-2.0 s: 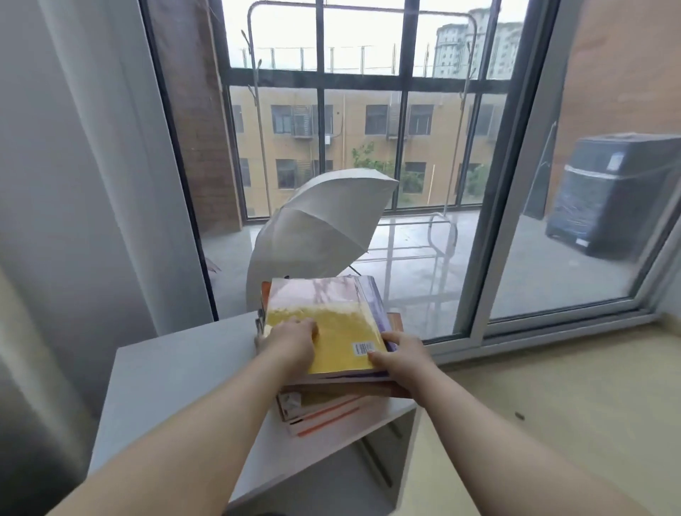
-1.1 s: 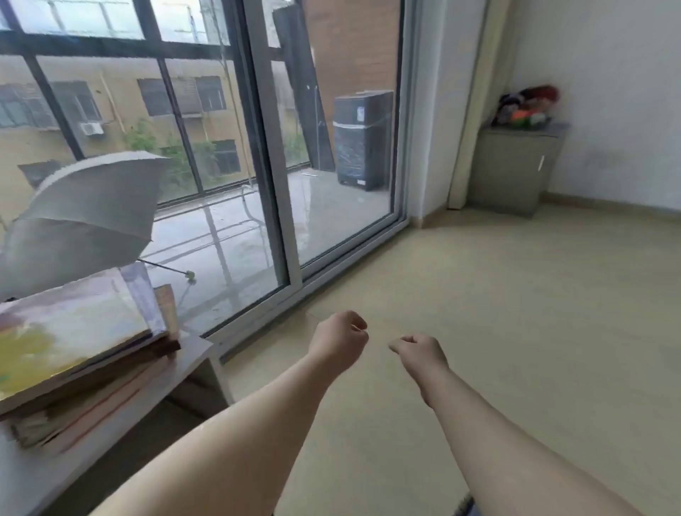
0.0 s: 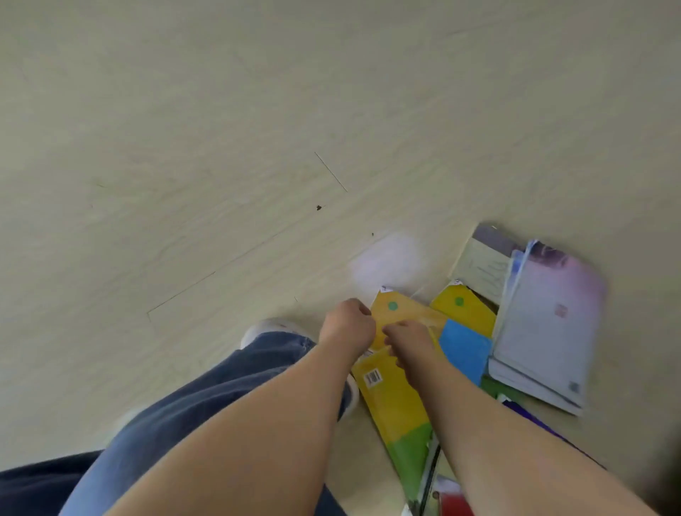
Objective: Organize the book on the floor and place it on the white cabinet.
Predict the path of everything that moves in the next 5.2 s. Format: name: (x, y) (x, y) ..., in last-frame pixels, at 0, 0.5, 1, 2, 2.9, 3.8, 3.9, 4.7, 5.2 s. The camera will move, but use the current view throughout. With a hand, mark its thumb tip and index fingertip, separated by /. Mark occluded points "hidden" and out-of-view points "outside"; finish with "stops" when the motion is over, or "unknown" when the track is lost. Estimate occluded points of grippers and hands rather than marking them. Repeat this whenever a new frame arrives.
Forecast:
yellow and green book: (399, 415) (399, 415) (414, 412) (411, 356) (383, 233) (363, 237) (360, 237) (389, 206) (389, 206)
orange and light blue book: (436, 330) (436, 330) (449, 327) (462, 384) (383, 286) (362, 280) (359, 279) (361, 212) (361, 212)
yellow and green book with worn corner: (466, 309) (466, 309) (466, 309) (466, 309) (466, 309) (466, 309) (466, 309) (478, 334) (477, 341)
left hand: (358, 315)/(368, 310) (385, 324)/(393, 325) (397, 324)/(396, 325) (379, 304)/(381, 307) (341, 254)/(331, 254) (327, 250)/(308, 230) (328, 245)/(304, 228) (437, 330)/(420, 311) (439, 326)/(435, 323)
right hand: (384, 331)/(382, 334) (418, 369)/(421, 372) (443, 385)/(470, 372) (417, 340)/(442, 312) (405, 244)/(405, 238) (381, 278)/(385, 275) (381, 281)/(383, 276) (461, 366)/(447, 372) (459, 354)/(448, 349)

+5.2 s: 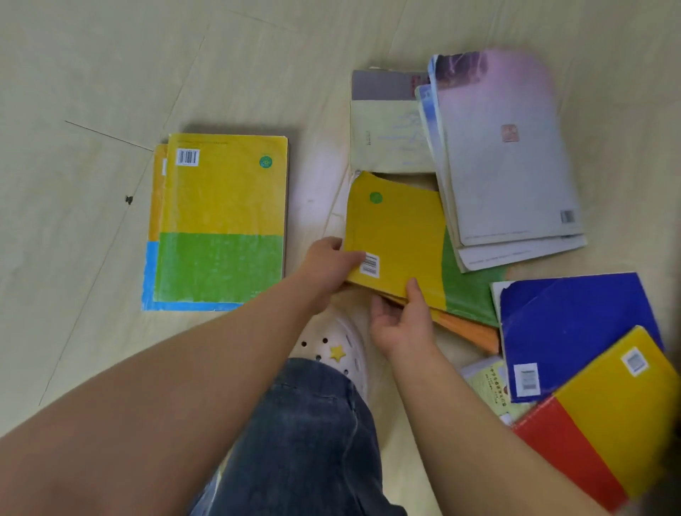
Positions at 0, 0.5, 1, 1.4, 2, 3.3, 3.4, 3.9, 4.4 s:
yellow and green book with worn corner: (415, 250) (260, 230) (258, 248) (247, 257) (230, 230) (240, 214) stops
beige paperback with gray band: (388, 122) (388, 122) (388, 122) (388, 122) (385, 108) (337, 81) (335, 96) (268, 175) (275, 173)
bunch of pink and blue textbooks (physics): (505, 154) (505, 154) (505, 154) (505, 154) (505, 154) (505, 154) (505, 154) (505, 154) (489, 154)
left hand: (364, 253)/(358, 250) (183, 264)/(181, 255) (261, 225)/(245, 163) (250, 225)/(213, 181) (252, 200)/(237, 158) (287, 63)/(322, 107) (299, 56)/(330, 101) (222, 200)/(215, 209) (255, 194)/(212, 149)
right hand: (408, 269)/(394, 269) (304, 272)/(300, 285) (313, 235)/(326, 243) (301, 227)/(301, 218) (355, 164)/(372, 117) (346, 125)/(353, 86) (324, 143)/(328, 111) (417, 222)/(449, 185) (437, 220)/(464, 184)

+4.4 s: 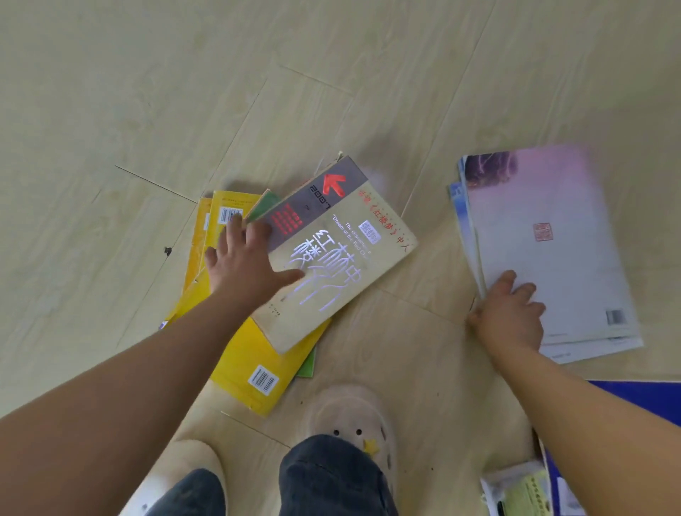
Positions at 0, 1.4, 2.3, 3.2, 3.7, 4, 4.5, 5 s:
yellow and green book with worn corner: (255, 356) (255, 356) (351, 269) (284, 247) outside hidden hidden hidden
beige paperback with gray band: (325, 253) (285, 279) (330, 222) (234, 217) outside hidden hidden hidden
bunch of pink and blue textbooks (physics): (546, 250) (420, 273) (253, 301) (184, 323) outside hidden hidden hidden
left hand: (302, 269)/(263, 220) (249, 300)/(252, 249) (212, 291)/(188, 288) (148, 316)/(154, 314) outside unknown
right hand: (484, 309)/(515, 273) (437, 309)/(460, 312) (310, 290)/(351, 295) (250, 292)/(240, 296) outside unknown

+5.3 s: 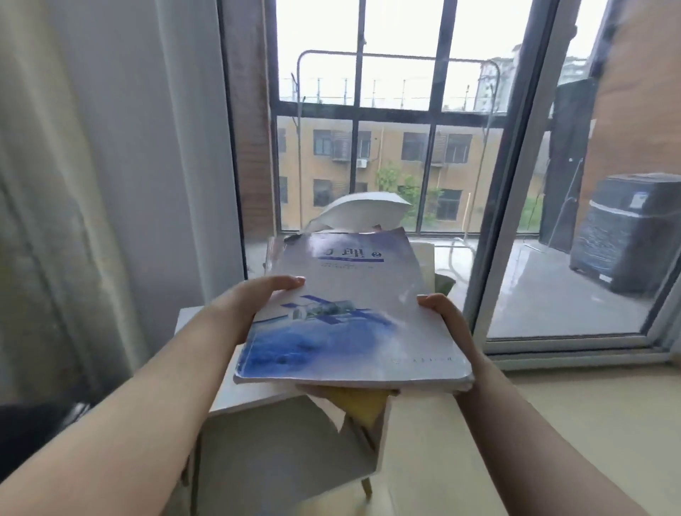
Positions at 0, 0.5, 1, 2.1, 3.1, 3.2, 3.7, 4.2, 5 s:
yellow and green book with worn corner: (360, 404) (204, 397) (204, 412) (247, 407) (247, 407) (247, 407) (247, 407) hidden hidden
beige paperback with gray band: (424, 261) (254, 268) (221, 302) (248, 299) (248, 299) (248, 299) hidden hidden hidden
bunch of pink and blue textbooks (physics): (349, 309) (180, 331) (180, 369) (178, 373) (218, 341) (218, 341) (218, 341) (218, 341) hidden
left hand: (306, 281)/(306, 300) (138, 321)/(148, 338) (138, 364)/(127, 380) (138, 384)/(123, 396) (149, 364)/(133, 363) (133, 408)/(122, 399) outside unknown
right hand: (404, 297)/(391, 307) (240, 305)/(236, 312) (218, 336)/(220, 341) (216, 335)/(216, 329) (190, 339)/(196, 337) (171, 377)/(169, 387) outside outside unknown

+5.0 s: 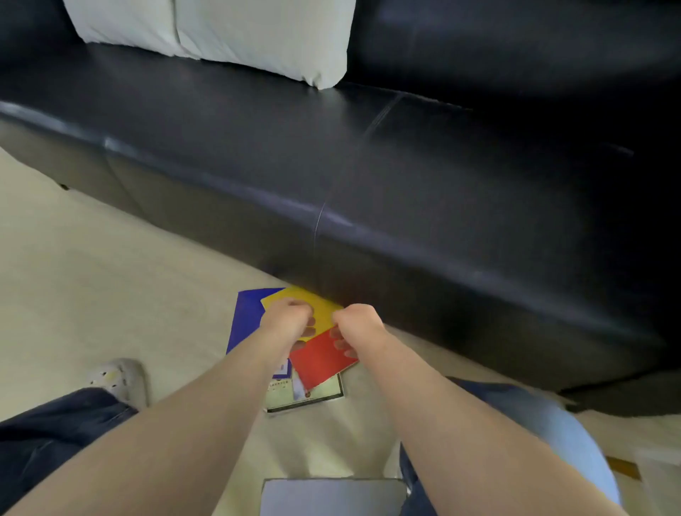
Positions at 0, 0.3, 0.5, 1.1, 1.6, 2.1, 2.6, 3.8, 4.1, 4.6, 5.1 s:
yellow and red book: (317, 335) (317, 335) (317, 335) (311, 337) (319, 335) (335, 331) (300, 355) (267, 355) (251, 313) (259, 225) outside
dark blue book: (247, 317) (247, 317) (247, 317) (247, 317) (261, 320) (270, 321) (255, 321) (223, 315) (192, 282) (151, 175) outside
pale green illustrated book: (303, 392) (303, 392) (303, 392) (303, 392) (303, 392) (303, 392) hidden (254, 404) (237, 361) (226, 297) (607, 164)
left hand: (308, 308)/(311, 306) (283, 337)/(288, 339) (280, 354)/(284, 352) (305, 349)/(295, 359) (286, 360)/(278, 342) (289, 359)/(285, 345) (261, 359)/(246, 359) (245, 346)/(239, 355) (224, 306)/(215, 318) (198, 212)/(186, 230) outside/(580, 3)
right hand: (332, 322)/(330, 326) (318, 348)/(318, 350) (322, 355)/(319, 358) (328, 368)/(329, 366) (309, 375)/(332, 342) (320, 353)/(323, 341) (317, 361)/(341, 356) (292, 357)/(291, 362) (286, 313)/(289, 321) (307, 235)/(308, 243) outside

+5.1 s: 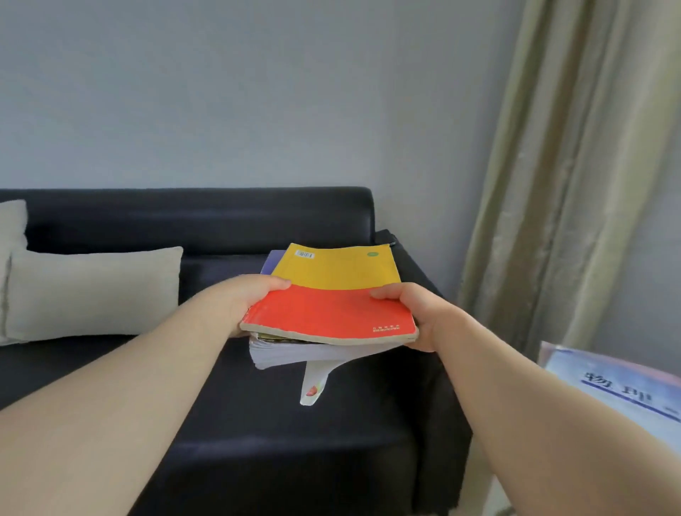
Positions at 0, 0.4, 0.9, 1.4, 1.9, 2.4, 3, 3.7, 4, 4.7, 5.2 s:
yellow and red book: (333, 295) (531, 246) outside outside outside outside outside outside stops
dark blue book: (272, 262) (450, 210) (679, 269) (649, 342) (646, 350) (647, 354) (632, 361) (626, 373) stops
pale green illustrated book: (314, 353) (485, 311) outside (648, 486) (653, 494) (643, 487) (671, 499) hidden hidden hidden hidden
left hand: (295, 285)/(288, 295) (480, 236)/(473, 248) outside/(680, 328) (652, 401)/(638, 387) (641, 396)/(645, 376) outside outside outside outside outside outside
right hand: (367, 298)/(365, 303) (576, 259)/(574, 265) outside outside outside outside outside outside outside outside outside

